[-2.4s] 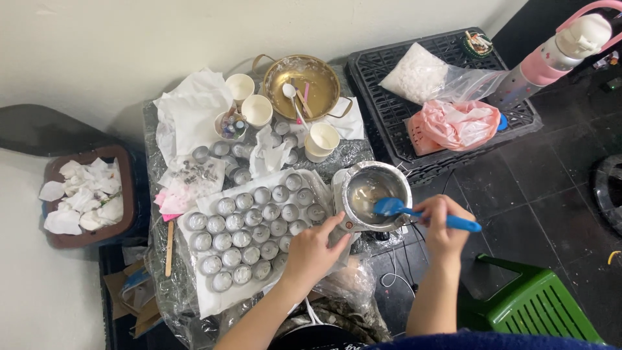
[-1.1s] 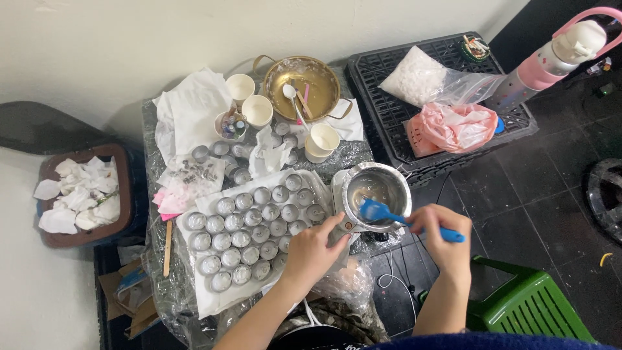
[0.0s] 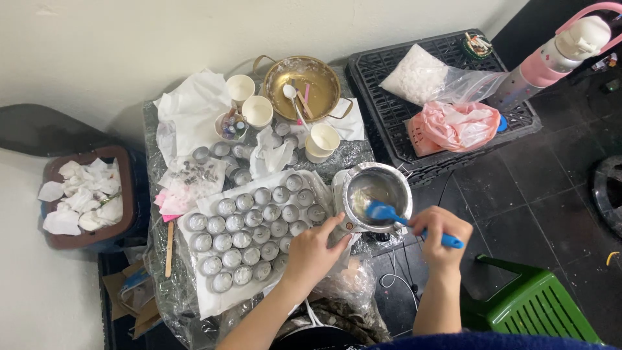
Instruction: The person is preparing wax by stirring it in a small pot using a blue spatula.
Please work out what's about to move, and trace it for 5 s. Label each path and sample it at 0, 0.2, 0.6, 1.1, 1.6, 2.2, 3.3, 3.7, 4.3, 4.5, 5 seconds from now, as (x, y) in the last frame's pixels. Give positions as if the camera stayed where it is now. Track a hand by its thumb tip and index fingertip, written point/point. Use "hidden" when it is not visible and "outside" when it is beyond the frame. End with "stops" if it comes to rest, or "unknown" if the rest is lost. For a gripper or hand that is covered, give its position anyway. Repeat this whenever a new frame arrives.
blue silicone spatula: (412, 225) (401, 217) (415, 224) (398, 218) (398, 226) (401, 218) (403, 218) (404, 225) (399, 223) (402, 231) (407, 230)
right hand: (421, 214)/(412, 229) (415, 209)/(406, 220) (429, 210)/(415, 223) (409, 213)/(400, 225) (418, 213)/(406, 231) (407, 215)/(402, 223) (409, 213)/(403, 218) (428, 208)/(410, 226) (411, 212)/(401, 227) (418, 213)/(405, 230) (428, 211)/(412, 229)

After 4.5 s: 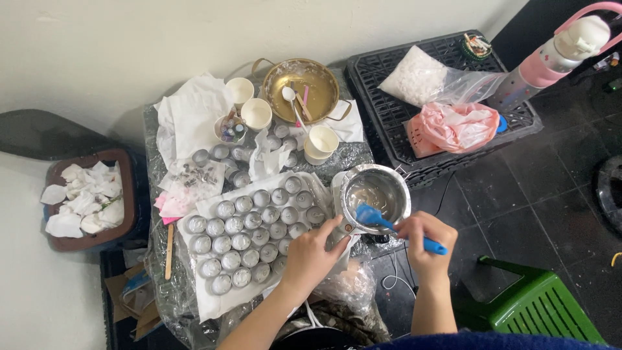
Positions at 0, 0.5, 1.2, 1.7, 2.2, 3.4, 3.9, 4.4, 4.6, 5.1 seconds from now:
blue silicone spatula: (400, 230) (406, 230) (429, 231) (417, 222) (437, 232) (410, 234) (416, 235) (413, 227) (411, 228) (413, 232)
thin metal needle tool with pink end: hidden hidden hidden hidden hidden hidden hidden hidden (353, 201) (368, 209)
left hand: (349, 239)/(340, 218) (349, 240)/(339, 218) (350, 239)/(341, 218) (348, 239)/(340, 217) (348, 238)/(340, 217) (301, 153)/(296, 151) (299, 116)/(294, 122) (335, 157)/(332, 159) (347, 210)/(350, 204) (362, 217)/(361, 215)
right hand: (417, 212)/(404, 230) (427, 210)/(411, 229) (458, 223)/(440, 235) (451, 221)/(434, 231) (473, 252)/(463, 246) (425, 248)/(417, 243) (443, 246)/(425, 251) (441, 244)/(422, 243) (446, 246)/(423, 243) (447, 254)/(423, 256)

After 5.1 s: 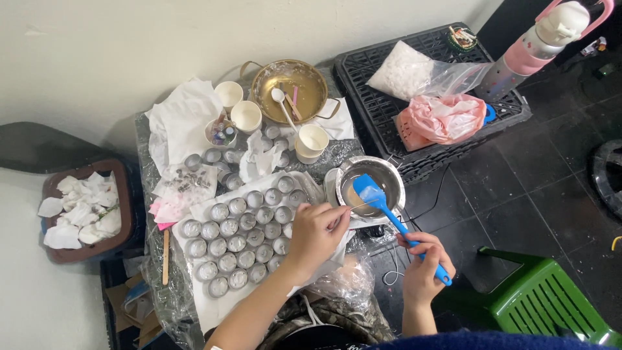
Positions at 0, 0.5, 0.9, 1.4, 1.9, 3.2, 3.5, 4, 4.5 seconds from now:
thin metal needle tool with pink end: (355, 206) (364, 203) (364, 211) (363, 203) (367, 208) (355, 196) (361, 202) (358, 199) (366, 203)
left hand: (349, 215)/(348, 213) (352, 218)/(353, 210) (357, 219)/(358, 216) (358, 211)/(359, 209) (362, 215)/(363, 215) (350, 204)/(351, 205) (357, 211)/(359, 207) (355, 207)/(356, 208) (360, 212)/(362, 211)
right hand: (436, 247)/(413, 251) (445, 250)/(422, 263) (446, 247)/(422, 258) (450, 252)/(428, 264) (454, 250)/(430, 262) (451, 249)/(428, 260) (449, 245)/(427, 258) (446, 245)/(425, 259) (438, 252)/(415, 262)

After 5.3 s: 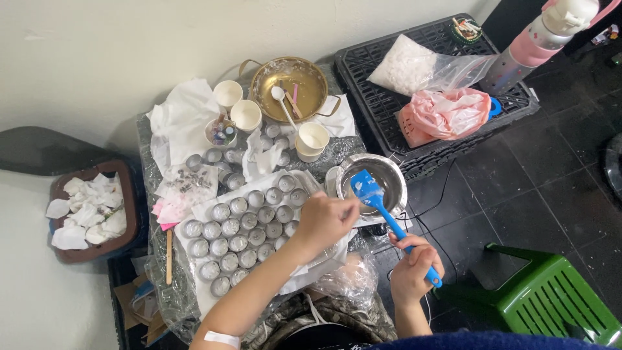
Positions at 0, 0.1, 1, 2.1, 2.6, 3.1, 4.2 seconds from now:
blue silicone spatula: (396, 227) (397, 229) (404, 222) stops
thin metal needle tool with pink end: (363, 199) (366, 201) (360, 202) (353, 194) (355, 195) (353, 189) (363, 195)
left hand: (359, 205)/(356, 214) (361, 208)/(357, 216) (355, 209)/(354, 216) (348, 200)/(343, 213) (351, 204)/(353, 202) (346, 197)/(347, 197) (358, 201)/(355, 207)
right hand: (433, 249)/(412, 260) (433, 247)/(413, 260) (448, 242)/(425, 253) (449, 236)/(429, 250) (420, 233)/(420, 229) (418, 240)/(415, 233) (422, 239)/(420, 236)

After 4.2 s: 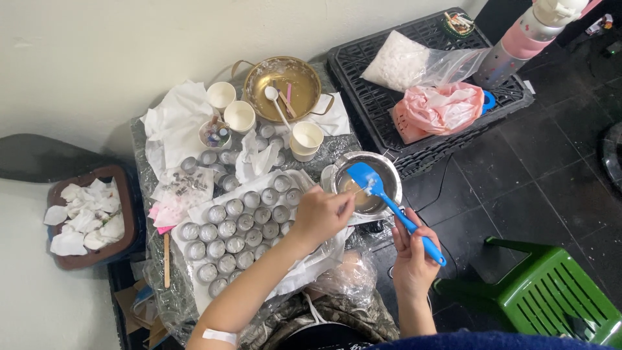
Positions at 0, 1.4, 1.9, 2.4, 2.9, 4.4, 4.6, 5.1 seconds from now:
blue silicone spatula: (398, 213) (402, 217) (404, 215) (412, 210) (400, 220) (394, 232) (395, 226) (387, 228)
left hand: (353, 198)/(351, 204) (358, 200)/(354, 206) (362, 202)/(362, 206) (355, 208)/(354, 206) (351, 205)/(349, 198) (350, 199)/(353, 192) (351, 200)/(350, 196) (351, 197)/(350, 197)
right hand: (419, 234)/(417, 232) (418, 237)/(417, 234) (422, 234)/(422, 233) (427, 228)/(429, 223) (403, 239)/(402, 239) (404, 254)/(405, 258) (397, 247)/(398, 254) (389, 251)/(391, 260)

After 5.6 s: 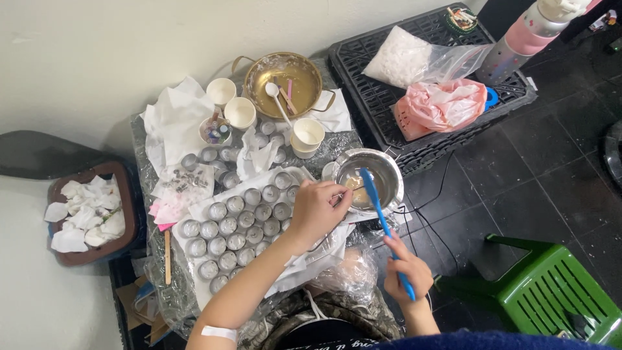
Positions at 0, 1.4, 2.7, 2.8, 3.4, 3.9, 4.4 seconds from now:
blue silicone spatula: (387, 231) (397, 213) (397, 212) (392, 215) (388, 206) (388, 212) (390, 213)
thin metal needle tool with pink end: (355, 190) (299, 129) (304, 142) stops
left hand: (351, 192)/(347, 197) (291, 139)/(291, 136) (345, 255)/(329, 218) (336, 243)/(325, 213) (334, 234)/(323, 207) (350, 200)/(344, 198) (349, 190)/(347, 185)
right hand: (390, 255)/(392, 263) (405, 222)/(417, 220) (400, 215)/(404, 213) (402, 219)/(408, 216) (399, 210)/(398, 212) (401, 217)/(401, 220) (401, 217)/(401, 220)

